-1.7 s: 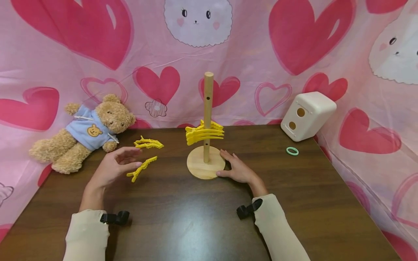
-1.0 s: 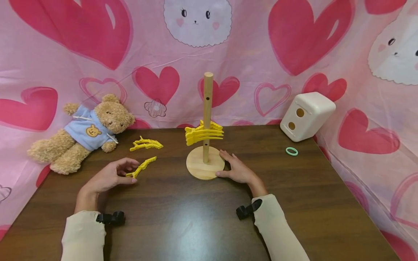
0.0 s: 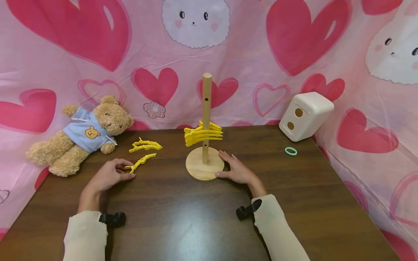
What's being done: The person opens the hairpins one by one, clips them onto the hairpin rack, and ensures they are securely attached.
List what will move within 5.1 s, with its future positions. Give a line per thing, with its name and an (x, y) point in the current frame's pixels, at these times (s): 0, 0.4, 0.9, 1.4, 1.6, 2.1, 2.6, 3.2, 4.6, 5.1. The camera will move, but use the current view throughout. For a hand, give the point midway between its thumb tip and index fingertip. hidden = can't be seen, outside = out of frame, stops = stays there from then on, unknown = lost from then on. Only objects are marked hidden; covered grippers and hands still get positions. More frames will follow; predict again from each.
yellow hairpin: (141, 161) (142, 153) (147, 147) (153, 138) (156, 137) (162, 125) (182, 124) (196, 126) (203, 126) (203, 127)
left hand: (132, 172) (129, 156) (132, 147) (138, 142) (140, 139) (143, 128) (162, 127) (178, 128) (190, 127) (188, 129)

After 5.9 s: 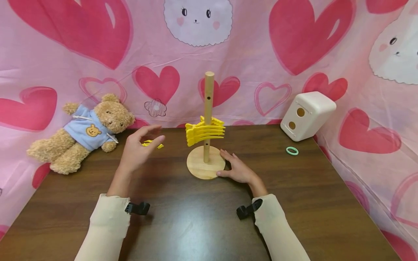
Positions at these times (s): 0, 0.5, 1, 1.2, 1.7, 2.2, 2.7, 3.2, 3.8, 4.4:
yellow hairpin: (146, 145) (146, 145) (146, 145) (146, 145) (146, 145) (146, 145) (145, 146) (149, 148) (151, 147) (154, 140)
left hand: (160, 132) (138, 136) (136, 138) (136, 138) (134, 141) (135, 144) (134, 147) (136, 153) (139, 149) (142, 143)

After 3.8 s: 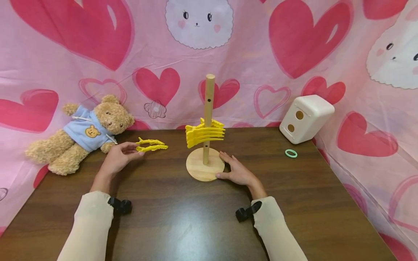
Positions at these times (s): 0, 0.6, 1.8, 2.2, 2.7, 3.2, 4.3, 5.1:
yellow hairpin: (152, 148) (155, 140) (165, 123) (176, 123) (187, 123) (201, 123) (206, 123) (205, 124)
left hand: (139, 150) (141, 144) (147, 126) (157, 126) (171, 125) (185, 124) (193, 123) (189, 125)

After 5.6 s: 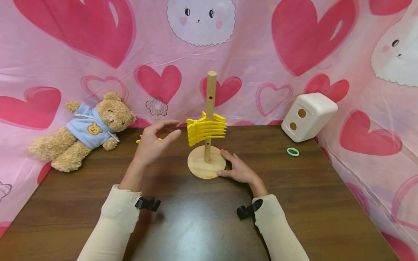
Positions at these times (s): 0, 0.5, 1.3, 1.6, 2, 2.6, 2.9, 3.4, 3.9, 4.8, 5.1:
yellow hairpin: (151, 140) (151, 140) (151, 140) (151, 140) (151, 140) (153, 139) (154, 140) (154, 139) (153, 136) (159, 131) (166, 130)
left hand: (178, 127) (158, 128) (140, 128) (139, 131) (141, 134) (142, 140) (143, 142) (142, 143) (141, 139) (145, 131) (148, 129)

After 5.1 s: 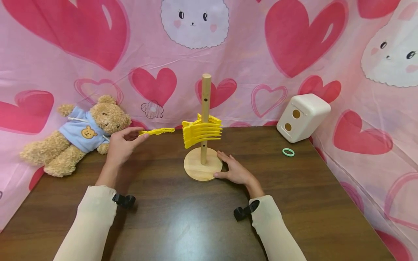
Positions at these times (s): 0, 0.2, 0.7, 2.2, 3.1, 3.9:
yellow hairpin: (157, 131) (159, 130) (161, 125) (199, 117) (202, 118) hidden
left hand: (143, 132) (144, 131) (146, 126) (185, 120) (192, 119) unknown

